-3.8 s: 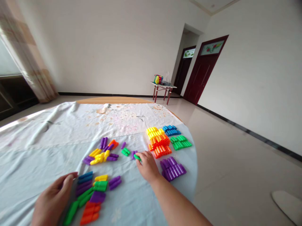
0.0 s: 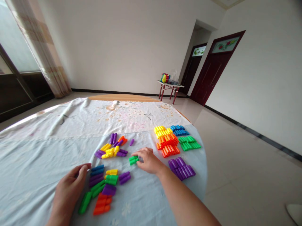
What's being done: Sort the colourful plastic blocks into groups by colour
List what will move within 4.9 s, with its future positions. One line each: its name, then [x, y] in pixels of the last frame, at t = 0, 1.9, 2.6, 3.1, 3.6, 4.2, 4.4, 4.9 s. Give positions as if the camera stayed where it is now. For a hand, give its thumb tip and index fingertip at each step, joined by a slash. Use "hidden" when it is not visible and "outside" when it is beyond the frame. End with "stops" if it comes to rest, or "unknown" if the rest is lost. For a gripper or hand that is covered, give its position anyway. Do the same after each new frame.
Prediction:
green two-peg block: [134, 160] [194, 141] hidden hidden hidden hidden hidden hidden
green three-tube block: [111, 180] [111, 180] [111, 180] [111, 180] [111, 180] [127, 163] [132, 162] [131, 164]
right hand: [138, 162]/[130, 156] [197, 146]/[193, 140] [190, 141]/[184, 136] [143, 157]/[138, 155] [123, 183]/[121, 173] [131, 166]/[129, 162] [136, 166]/[134, 161] [133, 168]/[131, 162]

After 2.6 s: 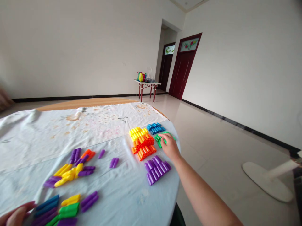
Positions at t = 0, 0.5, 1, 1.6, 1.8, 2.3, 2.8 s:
green three-tube block: [69, 210] [69, 210] [69, 210] [93, 184] [102, 179] [100, 182] [100, 182]
right hand: [163, 139]/[158, 135] [113, 171]/[105, 170] [85, 213]/[82, 200] [98, 186]/[94, 182] [106, 183]/[102, 178] [102, 187]/[99, 181] [119, 170]/[110, 164]

